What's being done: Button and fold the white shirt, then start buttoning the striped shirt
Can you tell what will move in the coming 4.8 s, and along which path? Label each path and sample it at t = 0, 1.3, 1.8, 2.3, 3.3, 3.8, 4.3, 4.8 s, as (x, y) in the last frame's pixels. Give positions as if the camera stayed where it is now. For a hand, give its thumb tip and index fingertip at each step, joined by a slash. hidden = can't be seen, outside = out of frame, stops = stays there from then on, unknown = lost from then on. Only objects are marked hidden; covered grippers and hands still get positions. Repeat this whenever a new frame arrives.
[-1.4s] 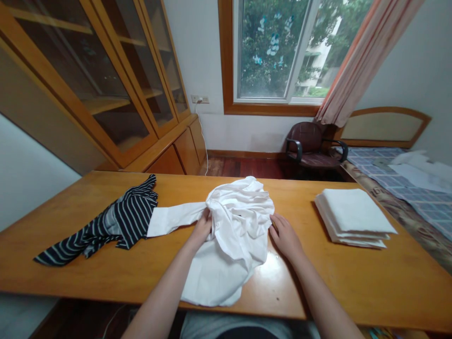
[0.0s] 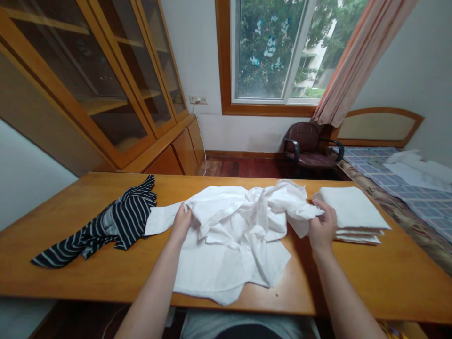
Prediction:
white button-up shirt: (237, 235) (236, 230) (238, 230) (235, 235) (238, 249) (229, 238) (231, 242) (230, 244)
left hand: (195, 205)/(194, 201) (199, 208)/(201, 198) (229, 242)/(233, 240) (211, 227)/(210, 224) (214, 206)/(220, 196) (172, 188)/(171, 184) (187, 193)/(187, 185) (211, 226)/(208, 212)
right hand: (314, 213)/(313, 203) (263, 221)/(257, 210) (251, 232)/(245, 231) (260, 222)/(255, 217) (289, 208)/(293, 191) (294, 212)/(287, 201) (282, 213)/(280, 210) (255, 232)/(256, 216)

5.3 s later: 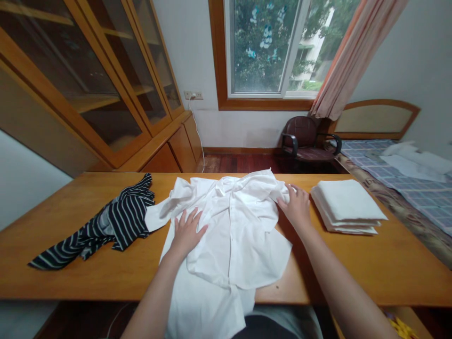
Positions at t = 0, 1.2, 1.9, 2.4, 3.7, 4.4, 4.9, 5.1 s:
white button-up shirt: (230, 240) (229, 237) (230, 239) (238, 236) (238, 251) (239, 245) (239, 237) (238, 235)
left hand: (204, 226)/(201, 213) (217, 241)/(226, 233) (209, 221)/(213, 218) (226, 225)/(229, 215) (228, 210)/(237, 208) (232, 192)/(232, 194) (231, 197)/(234, 194) (233, 199)/(235, 199)
right hand: (281, 199)/(286, 188) (296, 179)/(292, 174) (256, 228)/(250, 213) (268, 206)/(258, 204) (260, 196)/(252, 196) (244, 193)/(244, 195) (243, 200)/(242, 202) (243, 202)/(242, 203)

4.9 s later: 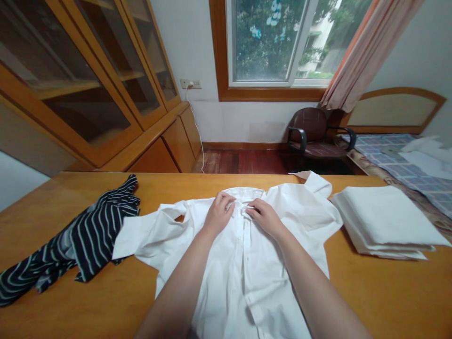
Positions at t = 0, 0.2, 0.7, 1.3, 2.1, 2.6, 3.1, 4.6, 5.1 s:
left hand: (233, 205)/(236, 201) (235, 208)/(237, 208) (238, 212)/(240, 208) (240, 213)/(243, 208) (241, 213)/(244, 210) (239, 212)/(244, 211) (243, 212)/(241, 212) stops

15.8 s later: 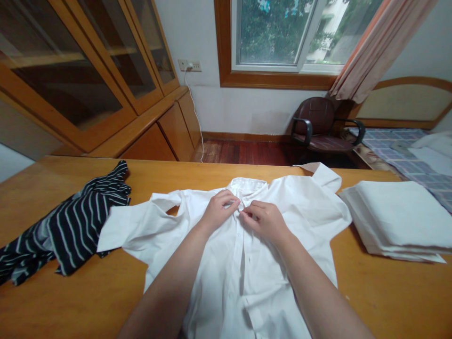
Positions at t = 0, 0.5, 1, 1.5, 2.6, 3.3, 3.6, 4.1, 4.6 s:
left hand: (239, 202)/(239, 206) (239, 202)/(240, 206) (239, 201)/(239, 205) (239, 201)/(240, 205) (240, 200)/(240, 204) (239, 201)/(240, 203) (239, 200)/(240, 203) (237, 200)/(241, 203) (230, 205)/(245, 195)
right hand: (243, 213)/(243, 217) (246, 209)/(244, 215) (244, 206)/(245, 210) (242, 204)/(242, 208) (242, 204)/(243, 207) (243, 204)/(243, 207) (243, 204)/(243, 208) (254, 200)/(246, 192) (256, 206)/(251, 206)

